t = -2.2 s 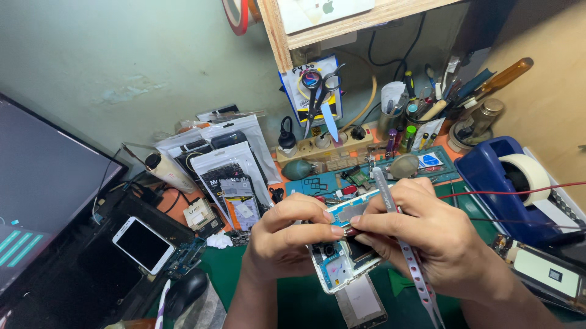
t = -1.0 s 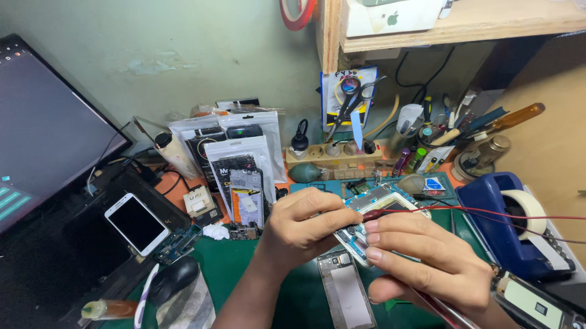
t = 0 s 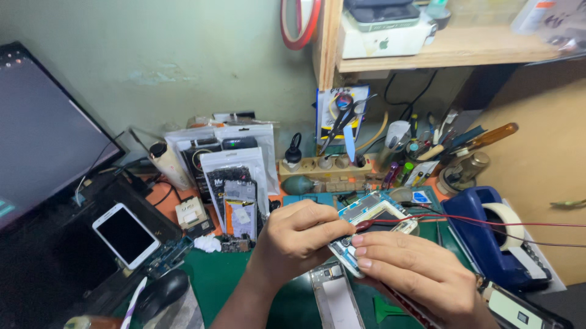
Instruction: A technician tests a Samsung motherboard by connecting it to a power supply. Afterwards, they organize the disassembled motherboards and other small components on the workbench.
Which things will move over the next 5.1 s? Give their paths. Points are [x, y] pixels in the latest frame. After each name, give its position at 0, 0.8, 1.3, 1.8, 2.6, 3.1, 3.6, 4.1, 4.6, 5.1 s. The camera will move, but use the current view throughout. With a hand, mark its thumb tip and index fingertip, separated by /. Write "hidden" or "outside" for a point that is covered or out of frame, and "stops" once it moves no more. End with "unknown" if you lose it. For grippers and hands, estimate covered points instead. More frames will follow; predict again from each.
white phone frame: [380, 222] [392, 228] [401, 227] [403, 234] [401, 233] [403, 233] [388, 230] [384, 234] [396, 240] [398, 242]
blue motherboard: [360, 210] [368, 218] [380, 218] [385, 224] [384, 222] [385, 220] [370, 209] [367, 212] [377, 219] [379, 220]
metal tweezers with red grip: [412, 308] [420, 306] [420, 308] [438, 315] [432, 315] [434, 316] hidden hidden hidden hidden
red alligator clip lead: [364, 225] [370, 229] [378, 231] [432, 236] [382, 238] [384, 237] [376, 232] [374, 236] [381, 242] [383, 243]
black alligator clip lead: [428, 216] [442, 221] [441, 213] [444, 225] [443, 217] [443, 216] [422, 194] [418, 197] [436, 207] [440, 208]
left hand: [339, 227]/[350, 228] [353, 241]/[353, 231] [358, 245]/[359, 233] [367, 247]/[369, 239] [365, 244]/[367, 241] [365, 243]/[367, 240] [351, 246]/[361, 237] [350, 247]/[359, 242] [359, 252]/[363, 245] [363, 255]/[365, 246]
right hand: [364, 284]/[357, 262] [368, 281]/[364, 265] [375, 284]/[367, 266] [384, 287]/[382, 269] [379, 293]/[375, 277] [379, 290]/[375, 276] [404, 311]/[373, 289] [398, 311]/[372, 295] [405, 316]/[376, 296] [403, 318]/[377, 297]

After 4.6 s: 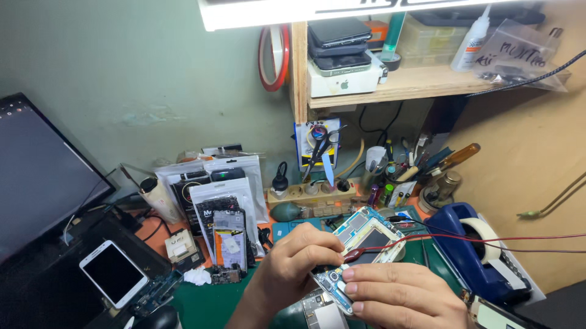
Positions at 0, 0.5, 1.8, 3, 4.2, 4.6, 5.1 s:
white phone frame: [365, 252] [367, 254] [365, 275] [346, 249] [357, 253] [356, 253] [339, 266]
blue motherboard: [348, 234] [350, 235] [356, 244] [335, 231] [346, 236] [345, 236] [337, 257]
metal tweezers with red grip: hidden hidden [394, 279] [400, 327] [390, 324] [390, 324] [422, 314]
red alligator clip lead: [353, 255] [355, 256] [359, 256] [340, 241] [348, 245] [348, 245] [350, 237]
black alligator clip lead: [396, 219] [400, 220] [490, 255] [378, 225] [394, 229] [393, 229] [428, 242]
left hand: [334, 266]/[338, 259] [338, 268]/[340, 261] [343, 272]/[354, 268] [328, 263]/[336, 251] [335, 265]/[344, 256] [333, 264]/[343, 256] [344, 259]/[347, 247]
right hand: [375, 321]/[350, 305] [373, 324]/[351, 307] [379, 256]/[371, 263] [344, 319]/[339, 286] [350, 324]/[341, 289] [350, 323]/[341, 287] [352, 303]/[342, 271]

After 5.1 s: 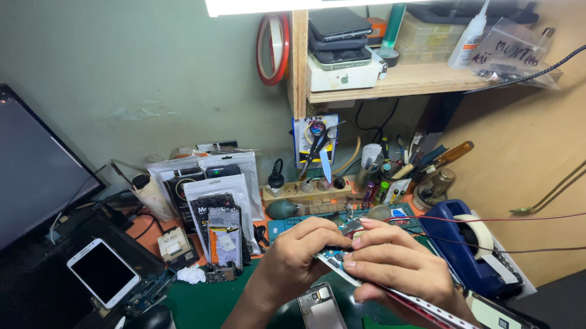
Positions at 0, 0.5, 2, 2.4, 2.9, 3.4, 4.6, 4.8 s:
white phone frame: [341, 262] [340, 260] [344, 258] [342, 243] [343, 235] [354, 240] stops
metal tweezers with red grip: [426, 309] [425, 292] [434, 289] [421, 245] [412, 220] [406, 217] stops
red alligator clip lead: [352, 233] [349, 229] [416, 222] [448, 233] [450, 237] [467, 241] [463, 243] [462, 242]
black alligator clip lead: [430, 238] [460, 248] [465, 251] [468, 259] [462, 263] [475, 272] stops
left hand: [345, 255]/[348, 243] [347, 251]/[348, 238] [347, 251]/[347, 240] [345, 247]/[343, 240] [347, 243]/[342, 235] [360, 245]/[345, 237] stops
right hand: [356, 299]/[345, 267] [359, 283]/[344, 258] [359, 280]/[345, 256] [359, 251]/[351, 243] [355, 232]/[349, 229] stops

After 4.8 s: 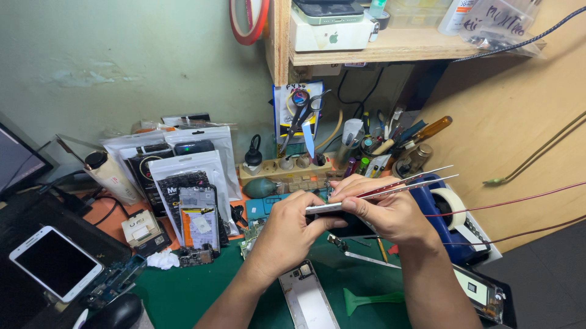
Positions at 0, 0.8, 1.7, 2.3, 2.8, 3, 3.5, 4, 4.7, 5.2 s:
white phone frame: [343, 218] [343, 219] [346, 223] [345, 223] [335, 217] [337, 213] [328, 218] [327, 220] [318, 204] [320, 205]
blue motherboard: hidden hidden hidden hidden [330, 196] [332, 194] [324, 200] [324, 201] [317, 185] [320, 187]
metal tweezers with red grip: [396, 187] [396, 186] [398, 187] [399, 189] [458, 279] [380, 313] [364, 285] [354, 280] stops
red alligator clip lead: [449, 214] [442, 214] [454, 218] [453, 217] [326, 208] [326, 209] [315, 215] [317, 214] [320, 196] [321, 195]
black alligator clip lead: [462, 244] [456, 246] [469, 249] [467, 248] [377, 189] [384, 187] [385, 194] [383, 202] hidden hidden
left hand: [341, 221]/[331, 214] [343, 220]/[327, 214] [345, 224]/[329, 221] [344, 225]/[331, 219] [308, 229]/[316, 216] [302, 224]/[314, 217] [297, 233]/[301, 219] [302, 229]/[304, 216] [309, 230]/[302, 173] [310, 231]/[304, 173]
right hand: [344, 205]/[336, 202] [342, 202]/[337, 203] [346, 206]/[336, 203] [345, 207]/[337, 205] [416, 305]/outside outside [362, 293]/[378, 294] [376, 251]/[380, 223] [328, 199]/[327, 190] [330, 197]/[328, 187]

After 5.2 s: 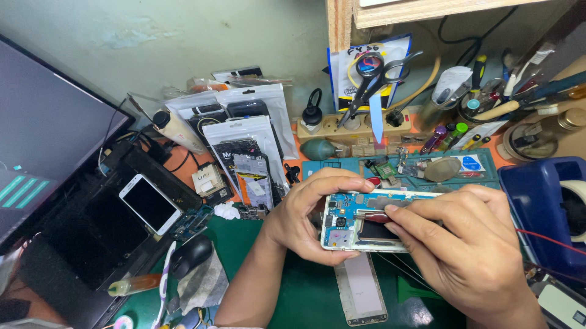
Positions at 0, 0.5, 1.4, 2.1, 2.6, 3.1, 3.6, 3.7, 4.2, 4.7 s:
white phone frame: [375, 228] [374, 231] [358, 209] [340, 213] [332, 216] [323, 216] [319, 200] [320, 201] [295, 201] [314, 218]
blue motherboard: [379, 203] [378, 205] [359, 187] [344, 189] [337, 192] [328, 194] [325, 179] [320, 190] [302, 186] [326, 200]
red alligator clip lead: [377, 218] [378, 220] [517, 207] [452, 239] [451, 237] [457, 233] [430, 228] [426, 229] [402, 257] hidden
black alligator clip lead: hidden hidden [445, 221] [423, 226] [418, 226] [419, 220] [406, 220] [402, 223] [415, 257] hidden
left hand: [358, 253]/[359, 185] [359, 255]/[358, 185] [324, 241]/[312, 160] [298, 240]/[276, 148] [295, 244]/[284, 158] [284, 246]/[269, 148] [274, 220]/[245, 146] [270, 206]/[247, 156] [266, 191]/[259, 153] [298, 214]/[301, 175]
right hand: [391, 222]/[389, 211] [388, 226]/[388, 210] [524, 212]/[537, 205] [436, 233]/[425, 228] [429, 235]/[415, 221] [424, 227]/[420, 218] [411, 226]/[405, 222] [411, 228]/[402, 224] [398, 266]/[396, 256] [357, 218]/[367, 209]

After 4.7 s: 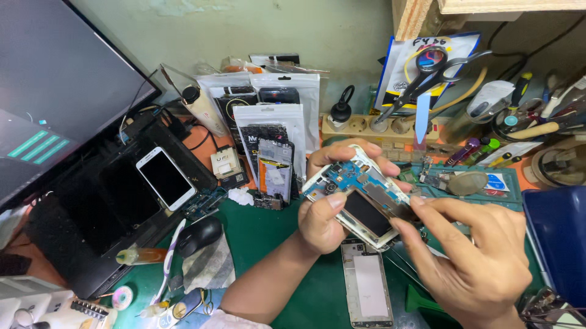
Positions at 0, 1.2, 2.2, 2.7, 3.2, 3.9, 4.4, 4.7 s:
white phone frame: [362, 205] [336, 199] [318, 205] [317, 205] [318, 203] [308, 200] [307, 199] [325, 178]
blue motherboard: [372, 189] [307, 258] [292, 262] [292, 261] [292, 261] [281, 256] [282, 256] [320, 232]
left hand: [344, 198]/[353, 159] [252, 197]/[298, 155] [228, 204]/[272, 147] [228, 206]/[273, 145] [228, 204]/[272, 140] [212, 198]/[245, 135] [212, 198]/[242, 136] [242, 189]/[288, 115]
right hand: [398, 213]/[413, 204] [350, 269]/[331, 271] [348, 276]/[340, 264] [350, 274]/[341, 265] [350, 271]/[343, 263] [355, 279]/[373, 272] [351, 283]/[367, 271] [369, 249]/[370, 237]

